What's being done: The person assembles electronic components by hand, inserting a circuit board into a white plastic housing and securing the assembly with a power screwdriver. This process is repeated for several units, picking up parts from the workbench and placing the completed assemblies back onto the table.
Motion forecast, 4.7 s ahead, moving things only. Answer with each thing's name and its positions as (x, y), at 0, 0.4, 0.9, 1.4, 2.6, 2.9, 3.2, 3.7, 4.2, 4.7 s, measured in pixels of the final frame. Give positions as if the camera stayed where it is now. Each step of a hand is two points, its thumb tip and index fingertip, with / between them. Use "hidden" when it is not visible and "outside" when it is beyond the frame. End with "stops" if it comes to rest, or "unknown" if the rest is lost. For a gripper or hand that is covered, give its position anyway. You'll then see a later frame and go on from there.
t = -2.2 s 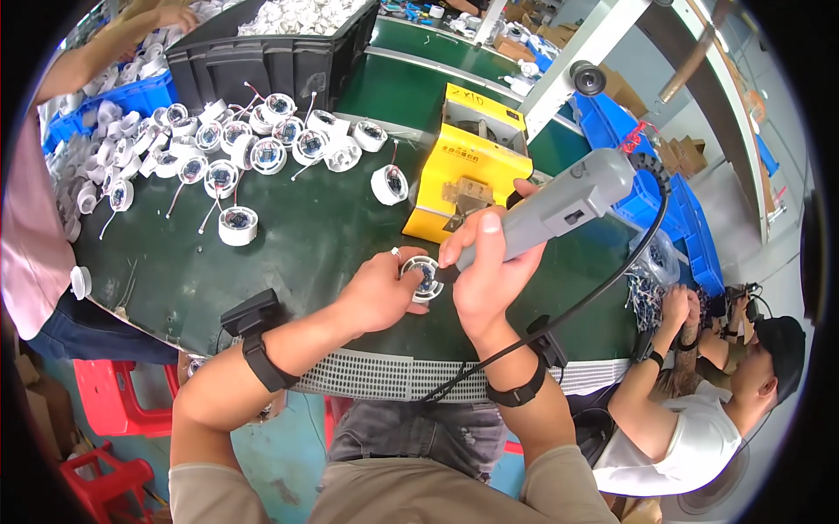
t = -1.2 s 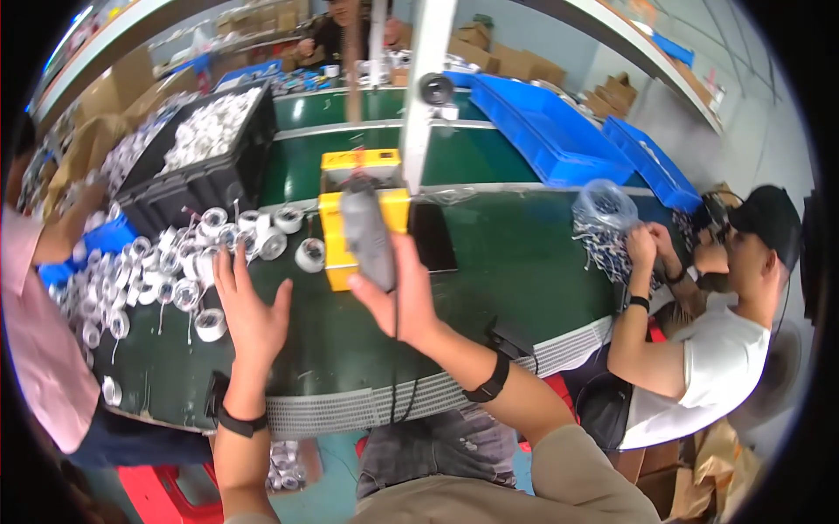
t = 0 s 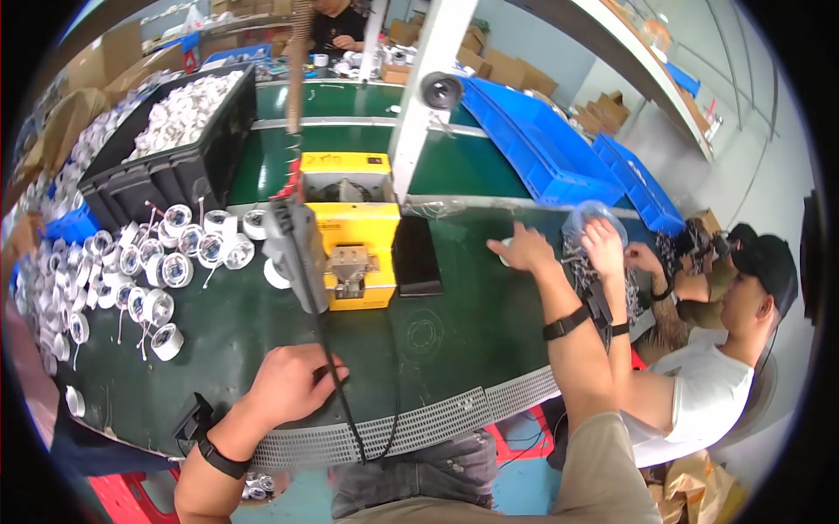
gray electric screwdriver: (296, 252) (296, 252) (296, 252) (296, 252) (296, 252) (296, 252) (296, 252) (310, 256) (405, 196) (390, 197)
small round white housing with circuit board: (507, 250) (377, 370) (350, 364) (344, 360) (348, 358) (340, 352) (337, 349) stops
left hand: (341, 376)/(337, 370) (358, 367)/(376, 345) (353, 375)/(353, 339) (326, 334)/(358, 334) (329, 357)/(340, 303) (339, 355)/(348, 316) (330, 350)/(338, 309) (337, 351)/(345, 328) (335, 345)/(338, 333) (332, 345)/(337, 331)
right hand: (493, 244)/(519, 227) (358, 383)/(359, 329) (371, 353)/(363, 344) (362, 352)/(368, 350) (357, 362)/(364, 336) (351, 351)/(347, 326) (344, 345)/(342, 320) (316, 306)/(347, 244) (391, 188)/(401, 165) (375, 201)/(381, 182)

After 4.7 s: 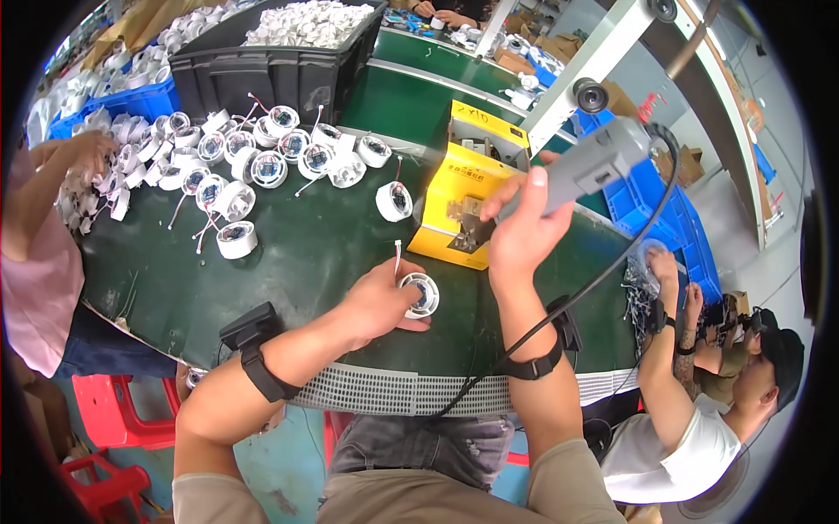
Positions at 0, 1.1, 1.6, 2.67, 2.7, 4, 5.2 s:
gray electric screwdriver: (577, 170) (527, 241) (532, 204) stops
small round white housing with circuit board: (417, 295) (388, 266) hidden hidden hidden hidden hidden
left hand: (420, 290)/(424, 279) (388, 265)/(385, 246) (376, 265)/(384, 251) (378, 275)/(369, 272) (378, 274)/(367, 274) (388, 282)/(389, 268) (389, 303)/(401, 274)
right hand: (540, 167)/(539, 153) (480, 265)/(476, 203) (490, 263)/(491, 262) (417, 309)/(426, 305) (420, 310)/(428, 305) (441, 322)/(444, 318) (456, 295)/(453, 290)

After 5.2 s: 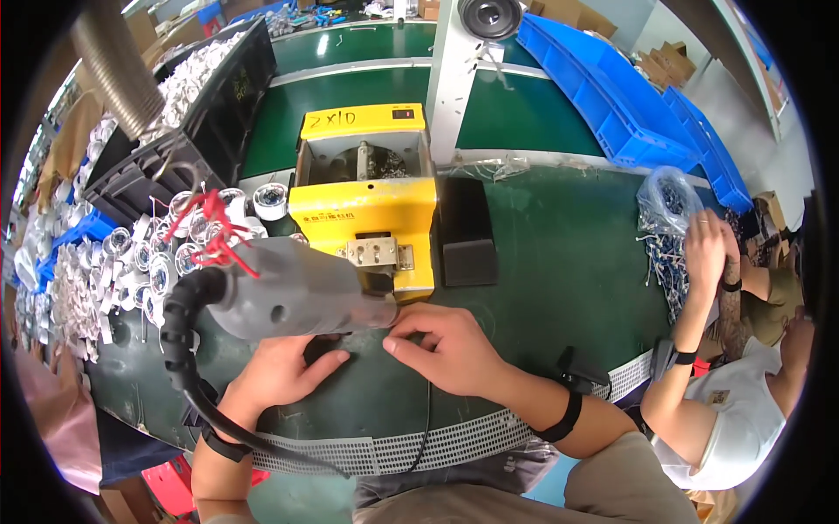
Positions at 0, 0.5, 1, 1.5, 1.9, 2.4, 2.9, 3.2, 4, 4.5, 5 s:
small round white housing with circuit board: hidden (547, 191) (465, 300) (400, 381) (390, 381) (353, 362) (388, 365) (382, 374) (376, 363) (361, 367) (364, 376)
large round white housing with circuit board: hidden hidden (208, 207) (208, 207) (208, 207) (208, 207) (208, 207) (239, 174) (252, 309) stops
left hand: (335, 361)/(336, 328) (338, 357)/(344, 334) (383, 402)/(400, 359) (387, 368)/(415, 355) (380, 358)/(405, 352) (327, 312)/(376, 344) (355, 343)/(386, 350) (265, 171)/(258, 137) (277, 332)/(245, 308) (340, 369)/(358, 326) (358, 401)/(370, 334)
right hand: (391, 345)/(391, 336) (518, 177)/(543, 156) (439, 312)/(450, 291) (388, 420)/(381, 357) (410, 359)/(402, 348) (394, 385)/(388, 378) (382, 397)/(407, 368) (380, 404)/(401, 381) (374, 385)/(403, 368) (373, 385)/(383, 371) (410, 353)/(393, 350)

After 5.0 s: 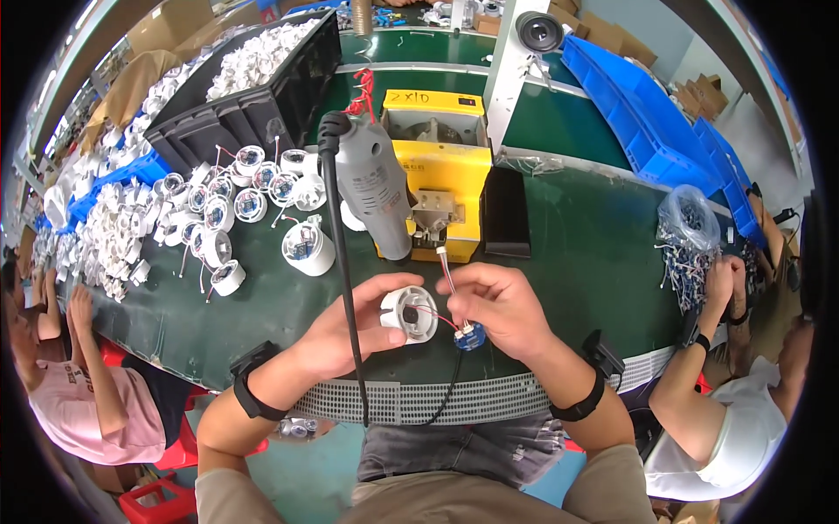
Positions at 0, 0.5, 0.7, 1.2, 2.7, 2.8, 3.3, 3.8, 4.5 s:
gray electric screwdriver: (372, 183) (372, 183) (372, 183) (372, 183) (503, 162) (532, 131) (538, 124) (542, 132) (514, 207)
left hand: (402, 333)/(419, 281) (388, 289)/(423, 281) (393, 293)/(423, 284) (401, 292)/(426, 279) (418, 301)/(426, 285) (412, 302)/(421, 288) (405, 302)/(414, 286) stops
right hand: (455, 293)/(439, 292) (433, 326)/(444, 326) (430, 337)/(442, 335) (440, 318)/(444, 296) (446, 189)/(492, 128) (470, 150)/(505, 99) (469, 135)/(492, 102) (459, 153)/(477, 123) (417, 243)/(436, 189)

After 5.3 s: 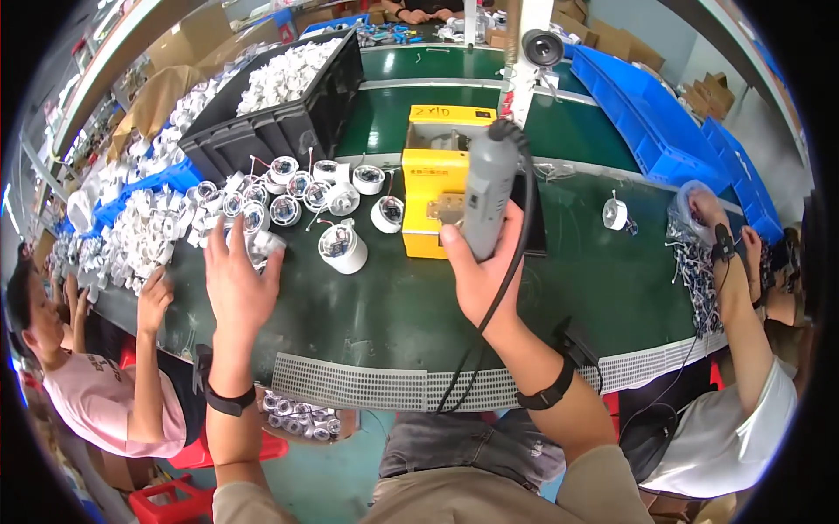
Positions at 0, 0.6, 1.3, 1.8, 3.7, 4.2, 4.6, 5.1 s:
gray electric screwdriver: (489, 190) (409, 194) stops
small round white housing with circuit board: (266, 246) (300, 228) stops
large round white housing with circuit board: (342, 248) (347, 289) (370, 306) (370, 333) (380, 322) (376, 332) (374, 345) (376, 345)
left hand: (271, 249)/(239, 213) (333, 328)/(348, 253) (352, 345)/(344, 291) (352, 372)/(342, 318) (396, 343)/(366, 277) (389, 355)/(369, 292) (399, 355)/(374, 326) (391, 353)/(376, 322)
right hand: (446, 232)/(486, 197) (382, 320)/(402, 236) (384, 340)/(386, 275) (383, 369)/(379, 299) (397, 355)/(382, 290) (404, 365)/(393, 303) (394, 385)/(388, 317) (395, 384)/(390, 320)

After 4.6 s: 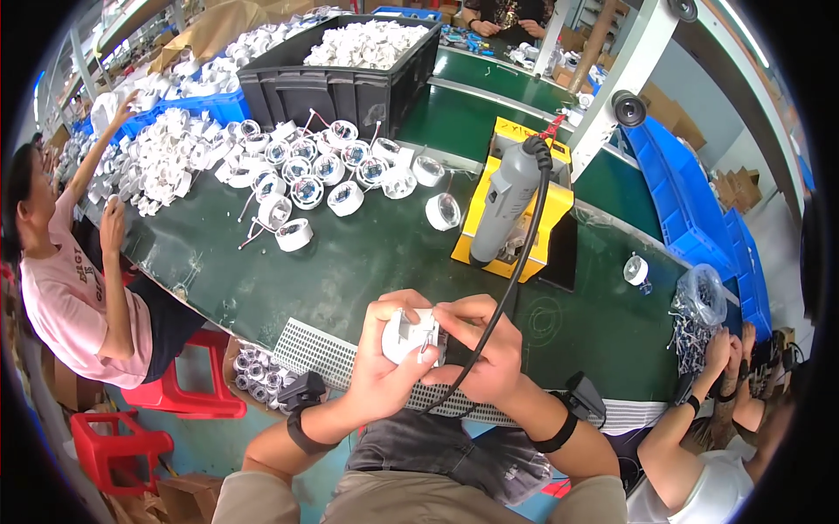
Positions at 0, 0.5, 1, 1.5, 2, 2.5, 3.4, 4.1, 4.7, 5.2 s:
gray electric screwdriver: (505, 200) (505, 200) (505, 200) (505, 200) (505, 200) (505, 200) (505, 200) (593, 207) (599, 182) (600, 181)
large round white housing with circuit board: (413, 337) (415, 337) (409, 320) (419, 313) (421, 319) (426, 322) (434, 313) (437, 301) stops
left hand: (435, 352)/(418, 317) (429, 348)/(419, 314) (428, 328)/(418, 296) (416, 320)/(414, 280) (410, 315)/(415, 284) (411, 321)/(409, 276) (435, 328)/(444, 272) (442, 303)/(454, 278) (440, 296)/(445, 282) (444, 291)/(450, 279)
right hand: (419, 381)/(438, 312) (419, 380)/(440, 315) (416, 366)/(432, 303) (449, 326)/(456, 311) (443, 329)/(447, 316) (441, 330)/(442, 294) (442, 325)/(440, 289) (577, 208)/(612, 171) (575, 174)/(592, 159) (572, 175)/(587, 165)

